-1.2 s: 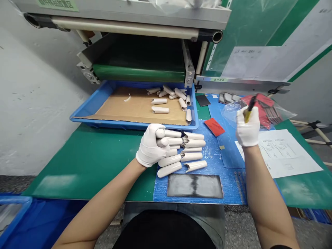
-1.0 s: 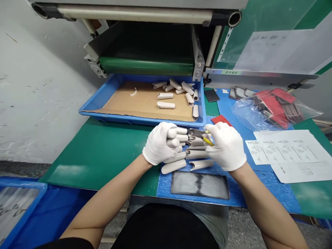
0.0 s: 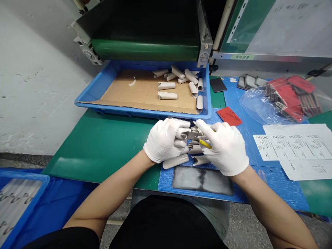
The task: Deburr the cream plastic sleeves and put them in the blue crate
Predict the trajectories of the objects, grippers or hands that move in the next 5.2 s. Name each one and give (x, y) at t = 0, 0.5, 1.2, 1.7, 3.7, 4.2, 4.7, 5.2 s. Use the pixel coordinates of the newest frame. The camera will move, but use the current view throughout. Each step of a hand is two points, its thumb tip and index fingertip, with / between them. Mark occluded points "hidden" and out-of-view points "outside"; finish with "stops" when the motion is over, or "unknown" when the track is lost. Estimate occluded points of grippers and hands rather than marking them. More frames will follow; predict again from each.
yellow-handled cutting pliers: (199, 139) (200, 139) (200, 138) (196, 142) (232, 122) stops
cream plastic sleeve: (181, 133) (181, 133) (175, 127) (175, 127) (189, 128) (185, 134) (185, 135) (187, 136)
cream plastic sleeve: (181, 143) (181, 143) (178, 137) (177, 138) (202, 129) (196, 135) (196, 137) (197, 138)
left hand: (183, 139)/(188, 125) (183, 139)/(187, 125) (179, 132)/(179, 123) (187, 138)/(181, 123) (192, 147)/(190, 143) (194, 147)/(187, 113) (187, 135)/(185, 113) (185, 133)/(186, 114)
right hand: (205, 134)/(199, 121) (204, 135)/(198, 121) (207, 133)/(200, 117) (202, 137)/(194, 122) (196, 135)/(195, 130) (195, 137)/(191, 125) (197, 131)/(188, 128) (200, 132)/(191, 126)

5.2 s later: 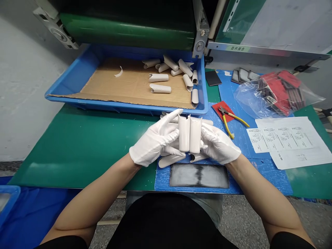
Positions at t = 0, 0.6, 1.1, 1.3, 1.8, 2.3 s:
left hand: (182, 130)/(182, 110) (183, 132)/(181, 110) (189, 135)/(189, 120) (190, 136)/(189, 121) (191, 137)/(189, 120) (188, 135)/(191, 120)
right hand: (198, 129)/(187, 123) (198, 128)/(189, 124) (199, 131)/(191, 127) (198, 133)/(191, 129) (194, 136)/(187, 126) (201, 131)/(194, 127)

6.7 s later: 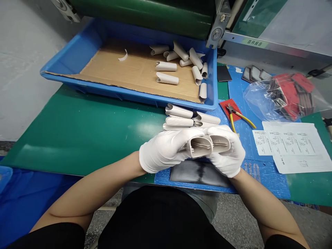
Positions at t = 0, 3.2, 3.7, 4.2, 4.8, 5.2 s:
yellow-handled cutting pliers: (236, 116) (236, 116) (236, 116) (236, 116) (233, 116) (261, 119)
cream plastic sleeve: (200, 146) (176, 117) (181, 115) (187, 113) (181, 128) (179, 127)
cream plastic sleeve: (219, 144) outside hidden hidden hidden hidden
left hand: (195, 151)/(204, 133) (191, 137)/(171, 81) unknown
right hand: (199, 148)/(209, 132) outside (256, 191)/(253, 190) unknown

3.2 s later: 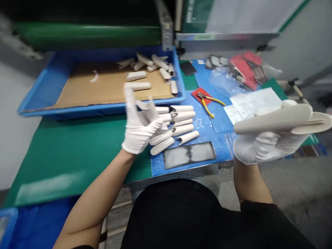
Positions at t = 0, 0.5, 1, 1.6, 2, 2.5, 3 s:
yellow-handled cutting pliers: (206, 101) (206, 101) (206, 101) (205, 101) (228, 96) stops
cream plastic sleeve: (148, 112) (151, 109) (154, 106) (158, 121) (155, 121) (156, 120) (162, 122)
right hand: (262, 135)/(285, 115) (247, 158)/(245, 158) unknown

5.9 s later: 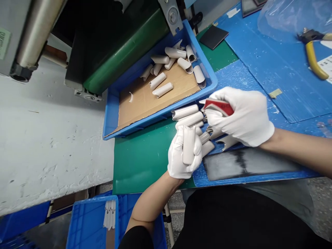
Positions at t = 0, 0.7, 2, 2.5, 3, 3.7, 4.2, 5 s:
yellow-handled cutting pliers: (314, 46) (314, 46) hidden hidden outside (208, 119) (209, 125) (252, 58)
red sanding pad: (218, 107) (248, 48) (240, 81) stops
cream plastic sleeve: (189, 145) (180, 141) (192, 123) (192, 123) (192, 123) hidden hidden hidden
pair of cream plastic sleeves: (160, 85) (160, 85) (160, 85) (164, 82) (160, 76) (183, 128) (177, 124) (178, 119)
left hand: (182, 122)/(198, 140) (167, 128)/(177, 133) (166, 136)/(173, 135) (169, 90)/(162, 73) (164, 86)/(162, 78) (194, 119)/(188, 115) (183, 120)/(177, 121) (181, 119)/(173, 116)
right hand: (211, 109)/(208, 110) (236, 60)/(242, 44) unknown

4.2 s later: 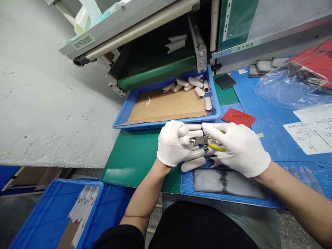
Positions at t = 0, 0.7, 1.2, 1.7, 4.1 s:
yellow-handled cutting pliers: (207, 142) (245, 109) (238, 120) (238, 122) (244, 120)
pair of cream plastic sleeves: (184, 136) (184, 132) (179, 135) (205, 141) (198, 140)
left hand: (190, 134)/(185, 133) (187, 133)/(182, 128) (192, 145)/(179, 123) unknown
right hand: (213, 141)/(202, 124) (245, 117)/(245, 107) (236, 125)/(248, 116) (207, 148)/(210, 158) (252, 130)/(257, 120)

